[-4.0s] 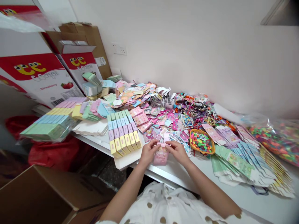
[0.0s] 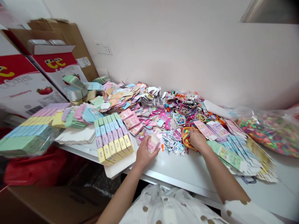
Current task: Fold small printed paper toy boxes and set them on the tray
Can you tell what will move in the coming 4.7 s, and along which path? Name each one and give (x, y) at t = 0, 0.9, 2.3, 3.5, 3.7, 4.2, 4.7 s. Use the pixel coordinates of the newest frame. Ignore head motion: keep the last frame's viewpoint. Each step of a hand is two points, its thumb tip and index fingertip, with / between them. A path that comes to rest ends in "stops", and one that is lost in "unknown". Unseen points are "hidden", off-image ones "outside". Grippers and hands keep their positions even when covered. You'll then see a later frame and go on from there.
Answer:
pink printed paper toy box: (153, 144) (155, 143) (157, 142) (160, 141) (160, 141) (164, 143) (161, 142)
left hand: (158, 149)/(151, 135) (158, 150)/(151, 137) (157, 149)/(152, 137) (162, 148)/(156, 135) (162, 148)/(156, 135) (167, 147)/(162, 135) (165, 147)/(158, 135)
right hand: (189, 135)/(188, 131) (171, 130)/(171, 132) (172, 144)/(172, 145) (188, 137)/(187, 138) (188, 132)/(188, 133) (166, 141)/(162, 140) (187, 139)/(185, 139)

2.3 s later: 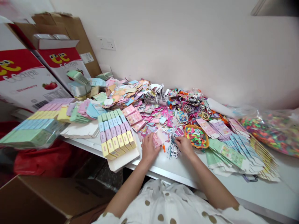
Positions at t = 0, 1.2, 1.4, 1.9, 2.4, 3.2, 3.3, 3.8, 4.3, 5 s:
pink printed paper toy box: (159, 138) (162, 138) (162, 137) (166, 139) (163, 138) (165, 139) (164, 139) (161, 136) stops
left hand: (159, 145)/(154, 133) (164, 144)/(158, 132) (164, 144)/(158, 132) (168, 144)/(164, 132) (167, 143)/(161, 131) (167, 142)/(163, 132) (167, 142)/(162, 132) (165, 140)/(156, 130) stops
right hand: (174, 140)/(174, 142) (190, 134)/(188, 135) (190, 129)/(190, 130) (168, 137)/(164, 136) (189, 136)/(186, 137) (167, 140)/(162, 141) (166, 139)/(163, 140) (182, 111)/(183, 112) (178, 114)/(178, 116) (184, 109)/(184, 110)

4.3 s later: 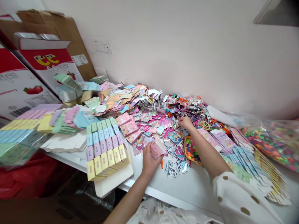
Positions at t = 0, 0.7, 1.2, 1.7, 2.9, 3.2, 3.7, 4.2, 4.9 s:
pink printed paper toy box: (158, 149) (158, 148) (159, 146) (156, 151) (156, 157) (155, 158) (154, 158) (154, 160) (154, 157)
small white round trinket: hidden (184, 115) (170, 127) (158, 142) hidden hidden hidden hidden hidden
left hand: (162, 154)/(153, 142) (162, 154)/(153, 141) (164, 153)/(154, 141) (160, 155)/(150, 144) (161, 162)/(149, 148) (150, 155)/(153, 152) (150, 157)/(153, 153) (150, 161)/(152, 156) (152, 163)/(152, 157)
right hand: (178, 123)/(178, 124) (184, 117)/(184, 119) (168, 133)/(170, 134) (159, 147)/(159, 148) (159, 154)/(156, 154) (158, 155)/(156, 151) (157, 155)/(154, 152) (159, 160)/(154, 155) (159, 163)/(154, 157)

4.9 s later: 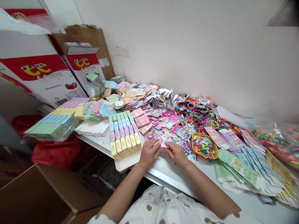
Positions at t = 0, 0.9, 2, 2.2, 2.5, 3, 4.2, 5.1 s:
pink printed paper toy box: (163, 145) (162, 149) (160, 151) (164, 157) (162, 156) (163, 157) (165, 167) (131, 183)
pair of pink toy boxes: (145, 126) (143, 126) (159, 144) (162, 149) (159, 149) (160, 149) (165, 159) (130, 172)
bunch of three pink toy boxes: (139, 115) (139, 115) (139, 115) (139, 115) (141, 114) (145, 112) (167, 146) (134, 153)
left hand: (161, 150)/(162, 145) (163, 153)/(163, 147) (166, 156)/(156, 139) (167, 161)/(159, 146) stops
right hand: (167, 150)/(163, 145) (142, 121)/(146, 122) (166, 158)/(160, 143) (153, 122)/(154, 123) unknown

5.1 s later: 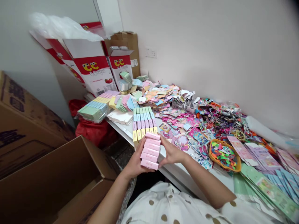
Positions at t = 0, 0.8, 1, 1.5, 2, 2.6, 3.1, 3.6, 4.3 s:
pink printed paper toy box: (149, 164) (162, 142) (161, 144) (161, 144) (160, 143) (161, 142) (160, 143) (162, 145) (159, 140)
pair of pink toy boxes: (150, 155) (155, 144) (155, 144) (153, 143) stops
bunch of three pink toy boxes: (152, 142) (145, 147) (143, 146) stops
left hand: (155, 173)/(146, 138) (141, 158)/(138, 142) (141, 155)/(138, 142) (142, 155)/(137, 145) (142, 155)/(136, 146) (142, 154)/(137, 146) (142, 155)/(138, 149) (142, 154)/(138, 148) (142, 154)/(135, 143)
right hand: (160, 171)/(157, 134) (154, 154)/(162, 142) (154, 153)/(160, 141) (154, 152)/(155, 141) (154, 150)/(157, 144) stops

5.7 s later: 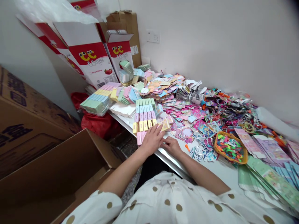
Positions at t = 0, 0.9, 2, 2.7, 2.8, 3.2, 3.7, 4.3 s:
pink printed paper toy box: hidden hidden (165, 135) (168, 119) stops
pair of pink toy boxes: hidden hidden (156, 138) (153, 140) (154, 140) (159, 135) (162, 134) (162, 134)
bunch of three pink toy boxes: (141, 138) (140, 138) (139, 136) (141, 142) (140, 142) (147, 139) (150, 139) (152, 142)
left hand: (163, 138)/(165, 133) (162, 138)/(164, 131) (159, 144)/(162, 132) (135, 131)/(135, 126) (132, 130)/(135, 127) (138, 129)/(139, 126) (148, 125)/(140, 116) (165, 136)/(164, 124)
right hand: (161, 144)/(160, 144) (163, 146)/(161, 143) (162, 144)/(161, 132) (154, 149)/(151, 137) (154, 149)/(154, 133) (162, 142)/(164, 128) (168, 124)/(159, 127) (169, 118)/(170, 122)

